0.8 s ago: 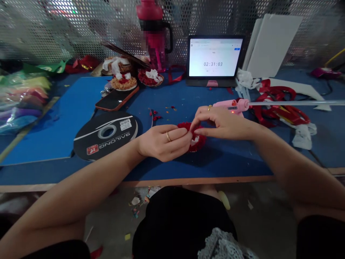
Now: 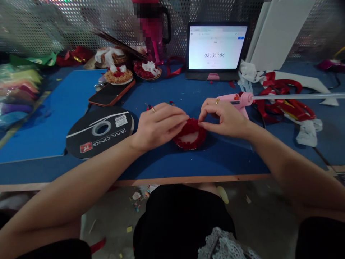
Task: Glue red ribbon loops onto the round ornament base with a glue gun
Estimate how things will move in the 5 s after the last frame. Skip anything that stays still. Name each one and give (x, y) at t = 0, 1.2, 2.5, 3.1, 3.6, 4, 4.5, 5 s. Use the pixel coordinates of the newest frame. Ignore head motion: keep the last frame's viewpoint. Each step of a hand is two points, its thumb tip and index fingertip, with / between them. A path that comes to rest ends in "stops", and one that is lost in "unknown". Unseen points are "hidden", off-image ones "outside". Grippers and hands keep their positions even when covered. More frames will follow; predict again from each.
small red ribbon loop: (197, 123) (194, 129) stops
left hand: (184, 122)/(188, 120) (190, 128)/(192, 130) (187, 127)/(190, 128) stops
right hand: (201, 123)/(201, 124) (197, 130)/(199, 129) (199, 130)/(202, 131) (198, 130)/(202, 131) (199, 129)/(201, 129) stops

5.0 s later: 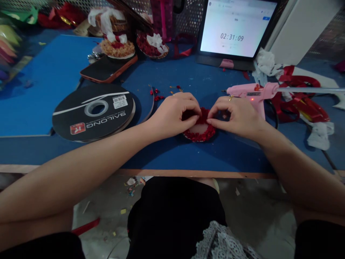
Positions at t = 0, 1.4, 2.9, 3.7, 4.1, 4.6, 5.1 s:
round red ribbon ornament base: (199, 127) (202, 123) (201, 123) (196, 121) stops
left hand: (197, 115)/(201, 118) (198, 113)/(201, 115) (197, 139)/(208, 99) (187, 137)/(212, 96) (195, 100)/(199, 97) (169, 80)/(167, 79) (168, 97)/(165, 98)
right hand: (209, 120)/(210, 121) (243, 95)/(245, 110) (216, 107)/(214, 109) (229, 108)/(233, 115) (228, 96)/(236, 117) (236, 92)/(231, 112) (223, 100)/(222, 112)

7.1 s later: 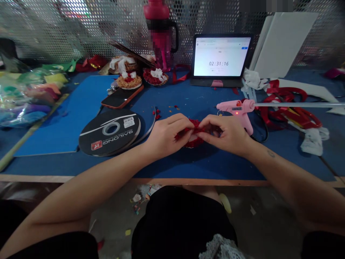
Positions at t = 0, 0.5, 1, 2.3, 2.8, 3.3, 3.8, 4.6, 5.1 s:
pink hot glue gun: (239, 109) (239, 109) (238, 110) (227, 122) (228, 122) (232, 118) (238, 108) stops
small red ribbon loop: (196, 131) (183, 116) (184, 118) (185, 121) (185, 121) (183, 120) (181, 122) (187, 133) (188, 126)
left hand: (191, 129)/(194, 131) (178, 117)/(180, 119) (178, 119)/(181, 120) (180, 122)/(183, 124) (179, 121)/(182, 124) (180, 120)/(182, 123) (175, 129)/(179, 128) (180, 141)/(181, 141) (177, 125)/(181, 126)
right hand: (198, 133)/(199, 132) (258, 125)/(260, 125) (231, 120)/(231, 124) (222, 134)/(224, 140) (222, 135)/(223, 139) (225, 129)/(223, 133) (230, 119)/(235, 119) (187, 132)/(186, 131) (189, 128)/(191, 127)

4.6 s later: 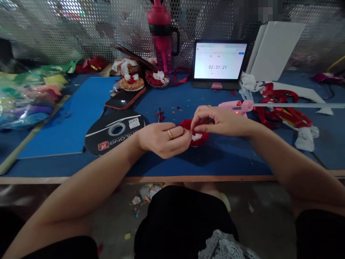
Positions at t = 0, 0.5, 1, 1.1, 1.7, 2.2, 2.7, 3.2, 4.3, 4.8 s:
small red ribbon loop: (192, 132) (193, 126) (186, 131) (186, 131) (184, 133) (185, 134) (183, 134) (184, 130) (185, 128) hidden
left hand: (187, 139)/(186, 140) (184, 125)/(187, 125) (172, 122)/(184, 122) (172, 122)/(184, 122) (173, 123)/(184, 124) (172, 123)/(184, 124) (173, 124)/(184, 125) (173, 124)/(184, 125) (173, 124)/(184, 125) (181, 126)/(191, 125)
right hand: (193, 131)/(192, 131) (194, 127)/(196, 127) (187, 131)/(190, 131) (187, 130)/(189, 131) (186, 134)/(187, 134) (188, 133)/(187, 134) (186, 134)/(186, 133) (186, 130)/(186, 131) (186, 127)/(188, 131) (198, 119)/(192, 117)

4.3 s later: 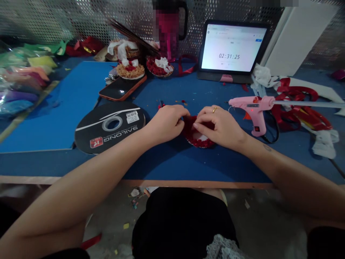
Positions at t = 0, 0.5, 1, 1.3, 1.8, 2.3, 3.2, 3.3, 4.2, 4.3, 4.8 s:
pink hot glue gun: (255, 107) (255, 107) (255, 107) (255, 107) (255, 107) (255, 107) (255, 107) (255, 107) (253, 107) (253, 107) (256, 119)
round red ribbon ornament base: (199, 133) (208, 137) (208, 140) stops
small red ribbon loop: hidden hidden hidden hidden (165, 107) (184, 104) (207, 122) (208, 122) (199, 117) (199, 119) (200, 121)
left hand: (178, 121)/(190, 122) (187, 123)/(198, 123) (189, 125)/(199, 126) (184, 111)/(192, 112) (167, 109)/(166, 110) (185, 104)/(182, 105) (204, 123)/(204, 124) (205, 125)/(205, 125) (196, 120)/(196, 121) (196, 120)/(195, 122) (195, 123)/(197, 124)
right hand: (194, 125)/(195, 129) (209, 116)/(201, 113) (202, 137)/(201, 137) (214, 118)/(213, 127) (230, 114)/(234, 128) (224, 116)/(216, 120) (211, 123)/(212, 127) (211, 123)/(213, 128) unknown

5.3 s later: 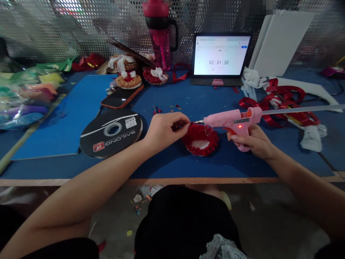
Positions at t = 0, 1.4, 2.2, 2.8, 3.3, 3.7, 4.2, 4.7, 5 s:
pink hot glue gun: (237, 122) (245, 104) (241, 107) stops
small red ribbon loop: (191, 123) (193, 124) (196, 136) (197, 138) (194, 138) stops
left hand: (186, 125)/(189, 127) (189, 125)/(192, 126) (192, 142)/(192, 144) (198, 142)/(199, 145) (186, 122)/(189, 121) (185, 124)/(189, 123) stops
right hand: (229, 136)/(232, 142) (234, 117)/(238, 122) (210, 132)/(207, 130) (199, 135)/(200, 136) (196, 138)/(198, 138) (195, 139)/(198, 140) (195, 140)/(198, 141) (196, 141)/(196, 139) (196, 139)/(194, 139)

